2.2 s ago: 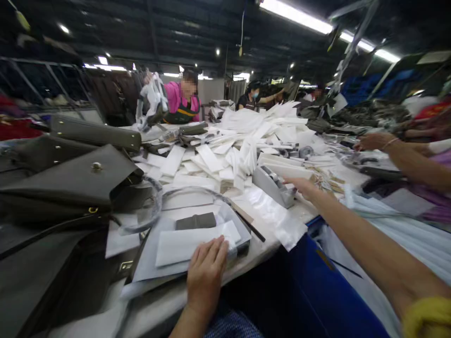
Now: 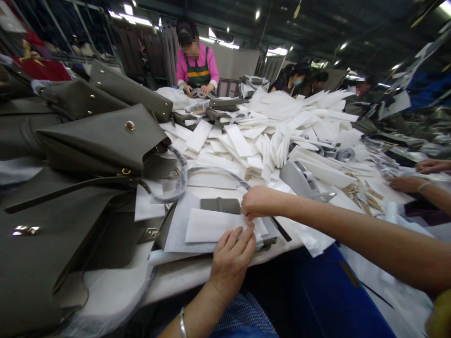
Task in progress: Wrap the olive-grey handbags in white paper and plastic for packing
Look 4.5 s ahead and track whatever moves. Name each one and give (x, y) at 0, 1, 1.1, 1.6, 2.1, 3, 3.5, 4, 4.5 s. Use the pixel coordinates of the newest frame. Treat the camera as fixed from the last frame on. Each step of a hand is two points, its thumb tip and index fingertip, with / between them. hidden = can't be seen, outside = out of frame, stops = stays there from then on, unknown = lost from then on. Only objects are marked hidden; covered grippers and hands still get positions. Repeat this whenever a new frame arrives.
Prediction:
olive handbag wrapped in white foam: (215, 223) (215, 223) (215, 223) (222, 229) (239, 223) (233, 220) (228, 207) (229, 204) (227, 201)
clear plastic strip: hidden hidden hidden hidden hidden hidden (311, 216) (282, 279) (256, 278)
left hand: (251, 245)/(255, 237) (250, 245)/(257, 236) (249, 245)/(258, 236) (251, 254)/(259, 238) (204, 246)/(218, 231) (203, 248)/(209, 230) (202, 238)/(201, 219) (202, 237)/(199, 215) (200, 236)/(196, 215)
right hand: (248, 217)/(252, 218) (241, 218)/(233, 196) (240, 216)/(232, 197) (254, 254)/(246, 229) (277, 244)/(267, 232) (278, 247)/(273, 235) (299, 223)/(296, 225) (279, 261)/(269, 248) (238, 245)/(236, 226)

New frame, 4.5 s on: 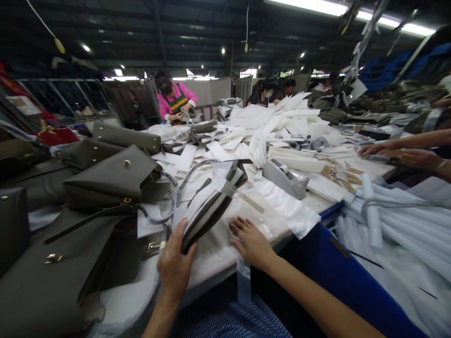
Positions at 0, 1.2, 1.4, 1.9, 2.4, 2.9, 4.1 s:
olive handbag wrapped in white foam: (209, 204) (235, 227) (237, 235) stops
clear plastic strip: (242, 263) (226, 277) (226, 277) (213, 207) (205, 196) (201, 196) (216, 253)
left hand: (192, 239)/(184, 220) (208, 260)/(219, 248) (210, 266)/(222, 254) (211, 267)/(223, 255) (212, 267)/(223, 254) (212, 263)/(224, 250) (209, 263)/(220, 248)
right hand: (230, 243)/(227, 227) (288, 193)/(286, 186) (276, 183)/(275, 179) (204, 209)/(215, 212) (208, 201)/(211, 191) (208, 209)/(205, 209) (246, 290)/(229, 288)

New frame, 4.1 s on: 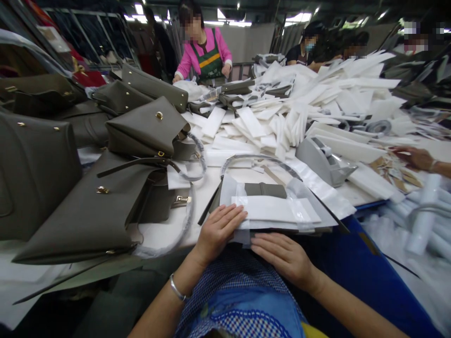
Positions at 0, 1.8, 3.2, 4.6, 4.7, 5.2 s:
clear plastic strip: (241, 218) (246, 224) (245, 224) (252, 241) (252, 243) (248, 220)
left hand: (233, 224)/(245, 214) (237, 221)/(249, 210) (240, 222)/(249, 208) (244, 227)/(251, 211) stops
right hand: (266, 254)/(251, 248) (281, 312)/(264, 311) (261, 235)/(251, 234) (267, 275)/(261, 256) (264, 253)/(262, 242) (263, 234)/(253, 232)

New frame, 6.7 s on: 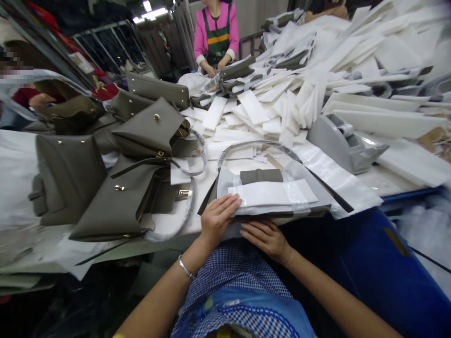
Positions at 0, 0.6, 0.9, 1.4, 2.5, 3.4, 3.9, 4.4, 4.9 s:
clear plastic strip: (238, 216) (242, 242) (241, 242) (236, 197) (231, 196) (234, 195) (234, 194) (234, 195) (230, 194)
left hand: (235, 213)/(241, 201) (236, 212)/(241, 201) (234, 213)/(241, 202) (232, 210)/(237, 204) (226, 211)/(236, 201) (230, 210)/(237, 201) stops
right hand: (255, 237)/(243, 233) (251, 239)/(241, 238) (249, 242)/(238, 243) (239, 198)/(242, 201) (282, 160)/(280, 157) (386, 121)/(376, 131) (389, 160)/(389, 167) (350, 186)/(340, 184) (240, 196)/(244, 195)

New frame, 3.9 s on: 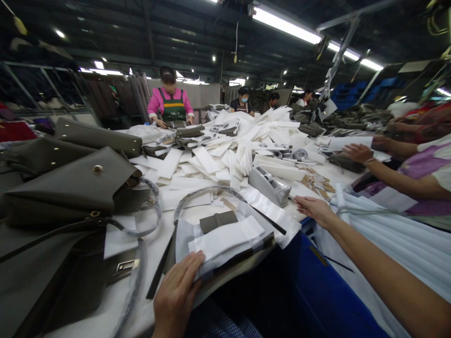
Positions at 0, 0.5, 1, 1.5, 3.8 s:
clear plastic strip: (198, 249) (197, 250) (193, 250) (188, 251) (199, 248)
left hand: (194, 272)/(202, 257) (194, 272)/(202, 257) (197, 273)/(202, 258) (195, 272)/(201, 261) (176, 227)/(171, 224)
right hand: (293, 196)/(294, 200) (281, 219)/(276, 219) (204, 249)/(208, 247) (196, 245)/(201, 238) (257, 223)/(258, 211)

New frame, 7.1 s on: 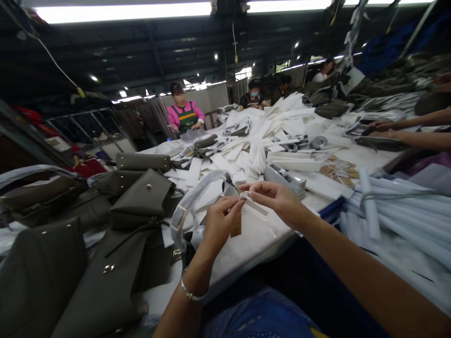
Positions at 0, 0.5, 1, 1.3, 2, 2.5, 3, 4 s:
brown hang tag with string: (236, 225) (250, 234) (253, 242) (256, 246) (243, 252) (214, 232) (209, 228) (174, 250)
left hand: (243, 202)/(247, 204) (233, 202)/(237, 200) (225, 211)/(223, 203) (212, 215)/(210, 202) (205, 254)/(203, 233) (178, 227)/(184, 221) (189, 226)/(189, 225) (148, 272)/(171, 248)
right hand: (252, 194)/(249, 198) (235, 224)/(234, 220) (241, 216)/(241, 228) (244, 224)/(237, 226) (235, 245)/(228, 238) (200, 229)/(195, 221) (197, 227)/(193, 216) (178, 250)/(160, 236)

